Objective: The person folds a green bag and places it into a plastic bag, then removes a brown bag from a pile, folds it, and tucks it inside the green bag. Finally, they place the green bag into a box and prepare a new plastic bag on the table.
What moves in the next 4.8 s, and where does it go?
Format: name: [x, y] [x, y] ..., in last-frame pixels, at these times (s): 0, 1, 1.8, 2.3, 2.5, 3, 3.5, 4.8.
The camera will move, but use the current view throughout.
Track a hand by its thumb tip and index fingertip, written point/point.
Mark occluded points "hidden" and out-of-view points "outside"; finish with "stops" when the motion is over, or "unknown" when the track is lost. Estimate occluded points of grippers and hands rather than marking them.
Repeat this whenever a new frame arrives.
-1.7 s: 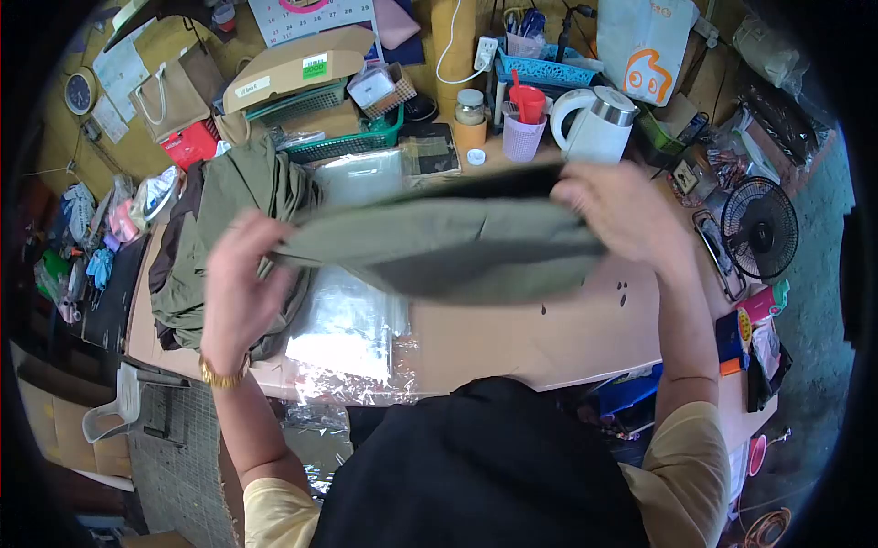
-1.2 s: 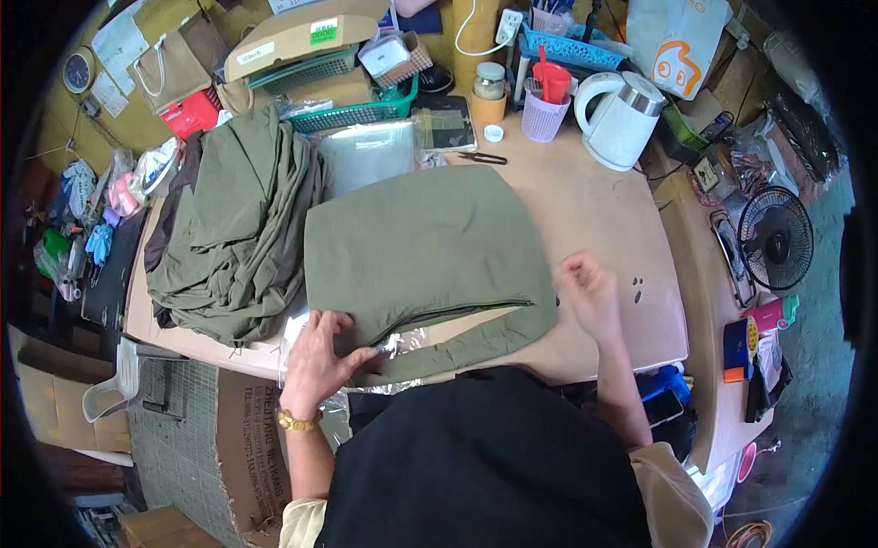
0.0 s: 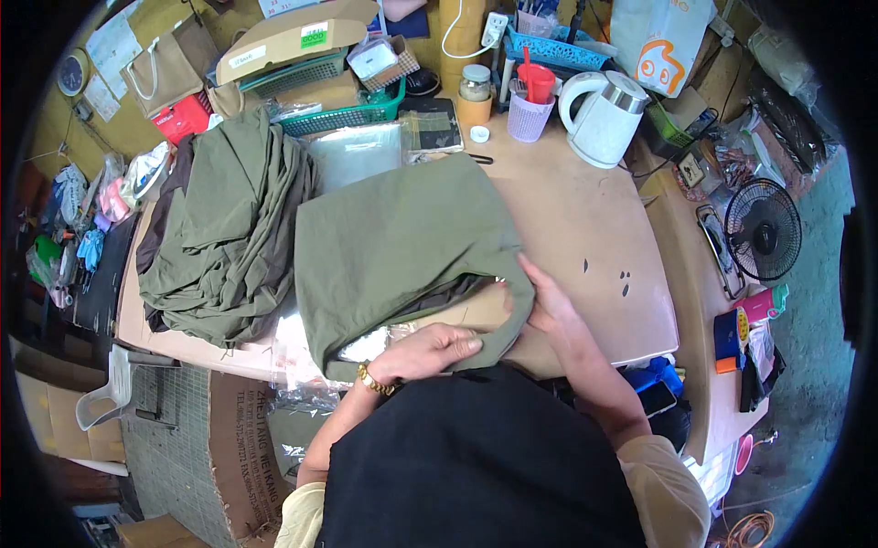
olive green shoulder bag: [405, 253] [458, 232] [430, 230] [446, 234] [442, 229] [437, 224] [448, 234] [440, 271]
left hand: [480, 341]/[478, 351] [336, 280]/[337, 273] [422, 321]/[422, 300] [420, 334]/[420, 289] [440, 309]/[448, 275] [452, 264]/[446, 259] [385, 309]/[379, 301] [347, 259]/[314, 220]
right hand: [525, 243]/[501, 259] [558, 231]/[578, 215] [481, 280]/[476, 266] [478, 314]/[474, 274] [455, 330]/[451, 288] [445, 336]/[442, 289] [489, 291]/[480, 276] [537, 195]/[540, 184]

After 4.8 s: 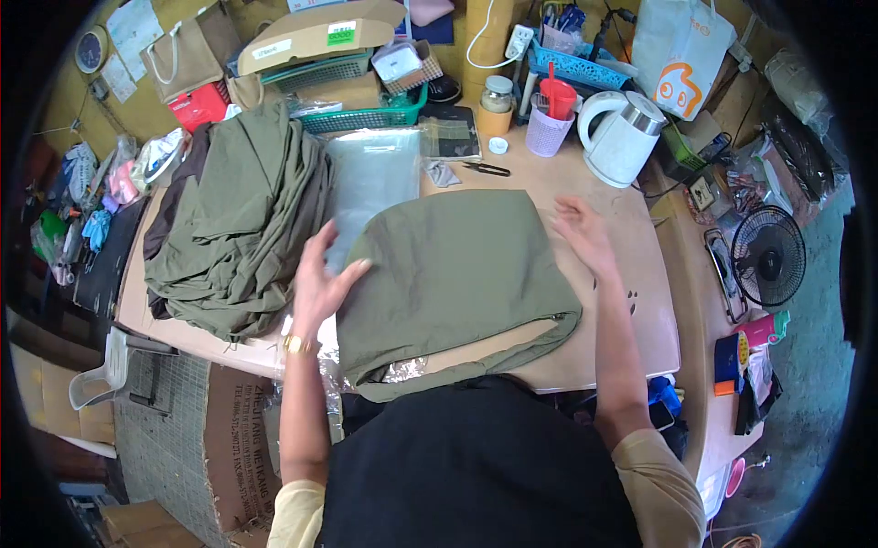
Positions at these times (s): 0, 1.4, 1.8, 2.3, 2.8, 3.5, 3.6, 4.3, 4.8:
olive green shoulder bag: [456, 281] [470, 303] [463, 316] [466, 311] [472, 329] [465, 292] [466, 291] [454, 251] [441, 258]
left hand: [363, 262]/[331, 220] [368, 248]/[367, 249] [353, 302]/[362, 303] [380, 254]/[374, 251] [372, 289]/[368, 283] [387, 269]/[385, 237] [387, 251]/[385, 238] [426, 264]/[426, 233] [375, 333]/[366, 330]
right hand: [555, 212]/[558, 200] [565, 245]/[574, 241] [575, 283]/[570, 276] [549, 248]/[558, 243] [598, 273]/[606, 265] [552, 265]/[559, 217] [551, 242]/[557, 217] [521, 241]/[523, 212] [538, 311]/[542, 305]

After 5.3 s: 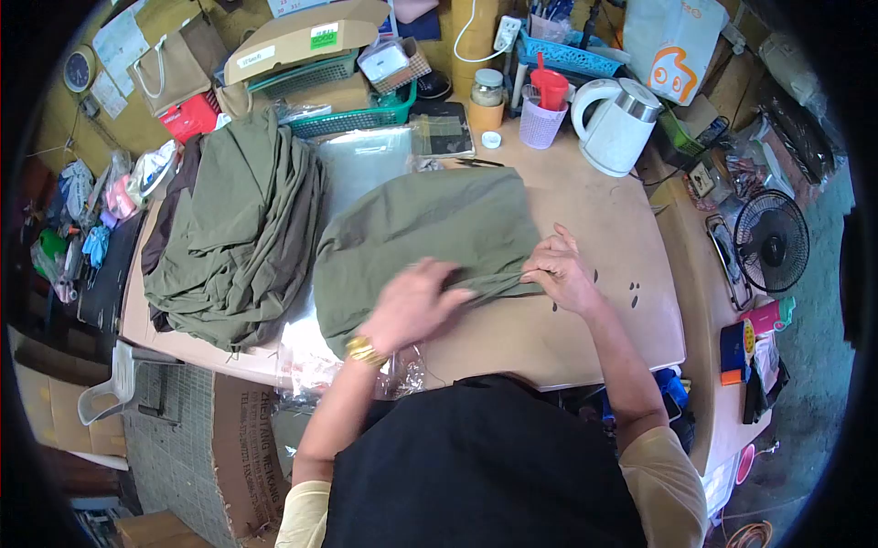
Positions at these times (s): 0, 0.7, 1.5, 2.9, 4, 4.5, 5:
olive green shoulder bag: [428, 244] [441, 249] [449, 247] [445, 235] [449, 242] [449, 224] [443, 235]
left hand: [467, 289]/[454, 271] [535, 279]/[523, 279] [523, 271]/[506, 278] [482, 321]/[459, 317] [476, 298]/[458, 299] [380, 262]/[372, 251] [408, 301]/[421, 294]
right hand: [525, 273]/[528, 272] [528, 306]/[524, 310] [544, 281]/[534, 285] [525, 265]/[514, 262] [487, 380]/[494, 361] [509, 265]/[511, 266] [506, 308]/[514, 294]

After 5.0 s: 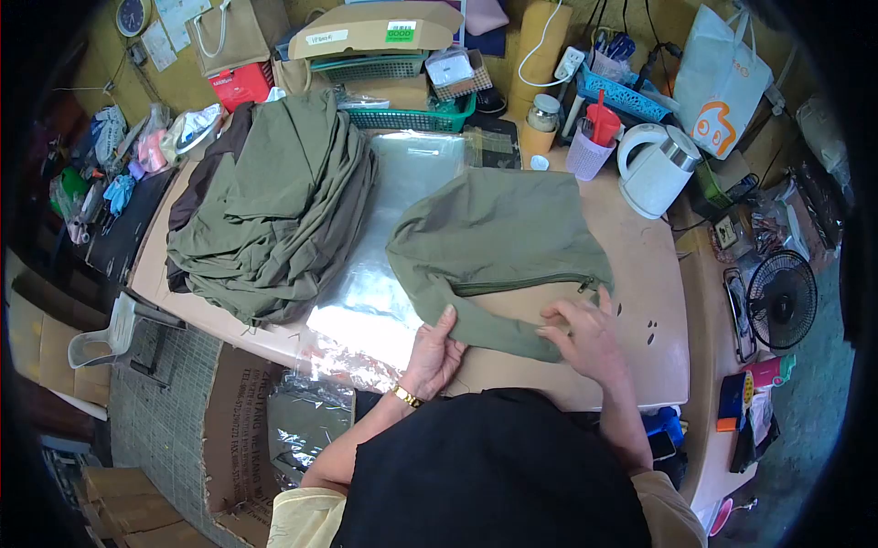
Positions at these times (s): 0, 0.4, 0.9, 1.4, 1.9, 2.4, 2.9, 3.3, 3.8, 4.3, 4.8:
olive green shoulder bag: [501, 247] [498, 240] [478, 285] [494, 298] [497, 273] [485, 274] stops
small grey cloth scrap: [488, 182] [488, 182] [488, 182] [488, 182] [488, 182] [508, 209] [484, 316] [483, 315] [487, 316] [492, 317] [500, 326]
left hand: [451, 304]/[463, 300] [450, 310]/[463, 323] [429, 358]/[421, 330] [402, 232]/[400, 247] [460, 293]/[457, 262] [463, 309]/[467, 273] [458, 311]/[463, 275] unknown
right hand: [544, 325]/[553, 313] [459, 297]/[469, 292] [535, 332]/[536, 289] [573, 223]/[570, 226] [539, 187]/[537, 183] [518, 196]/[523, 197] [493, 320]/[491, 317] [491, 319]/[488, 318] [486, 318]/[484, 315] [501, 323]/[500, 323] [482, 314]/[477, 315]

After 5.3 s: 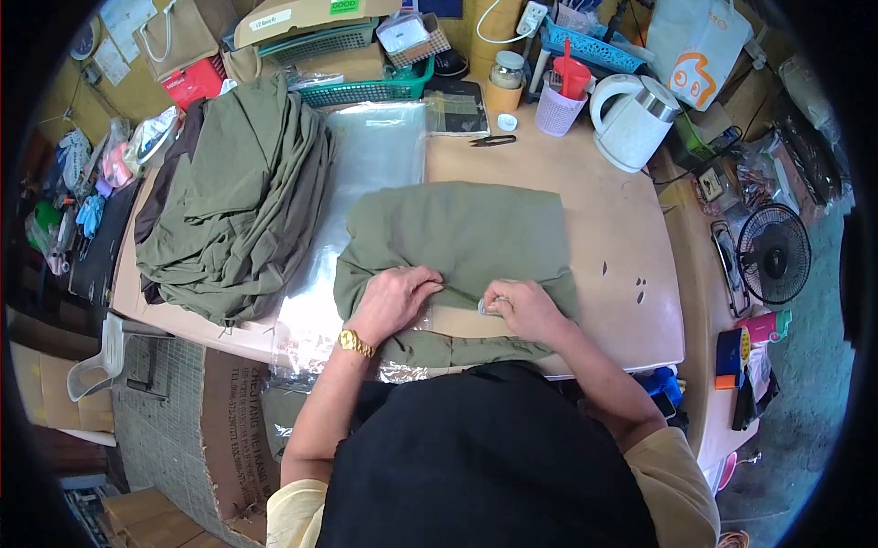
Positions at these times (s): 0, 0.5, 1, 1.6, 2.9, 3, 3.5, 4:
olive green shoulder bag: [457, 258] [458, 261] [459, 256] [461, 256] [486, 100] [470, 154] [464, 238] [464, 250]
small grey cloth scrap: [487, 306] hidden hidden hidden hidden hidden hidden [515, 155]
left hand: [432, 286]/[430, 281] [441, 289]/[431, 288] [442, 285]/[429, 280] [445, 288]/[433, 284] [320, 195]/[313, 184] [352, 250]/[346, 241] [357, 256]/[356, 252] [383, 289]/[370, 270]
right hand: [493, 307]/[491, 306] [489, 306]/[485, 307] [459, 302]/[458, 300] [462, 294]/[459, 293] [665, 189]/[658, 181] [612, 233]/[614, 235] [573, 258]/[578, 243] [567, 262]/[574, 252]

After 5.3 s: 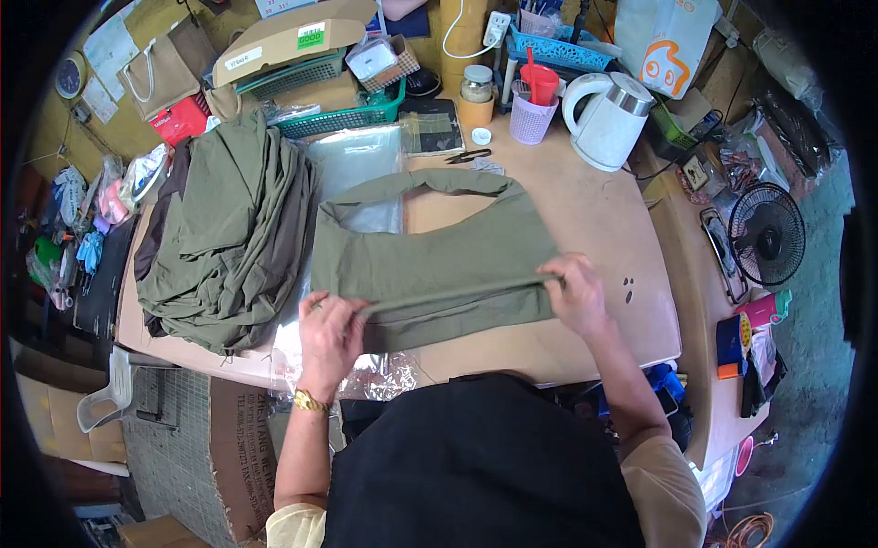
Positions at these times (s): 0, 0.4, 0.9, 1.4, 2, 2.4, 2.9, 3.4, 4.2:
olive green shoulder bag: [432, 271] [438, 303] [449, 299] [437, 295] [420, 287] [428, 292] [427, 283] [432, 284] [430, 258]
left hand: [362, 309]/[364, 303] [350, 292]/[350, 281] [354, 305]/[350, 289] [360, 382]/[317, 363] [341, 354]/[286, 326] [407, 326]/[410, 278] [372, 337]/[375, 334] [355, 352]/[352, 344] [419, 317]/[398, 275]
right hand: [546, 277]/[548, 264] [523, 268]/[525, 255] [544, 298]/[559, 282] [540, 268]/[549, 248] [536, 299]/[532, 268] [486, 312]/[471, 270] [527, 313]/[528, 310] [556, 292]/[553, 288] [487, 279]/[487, 236]

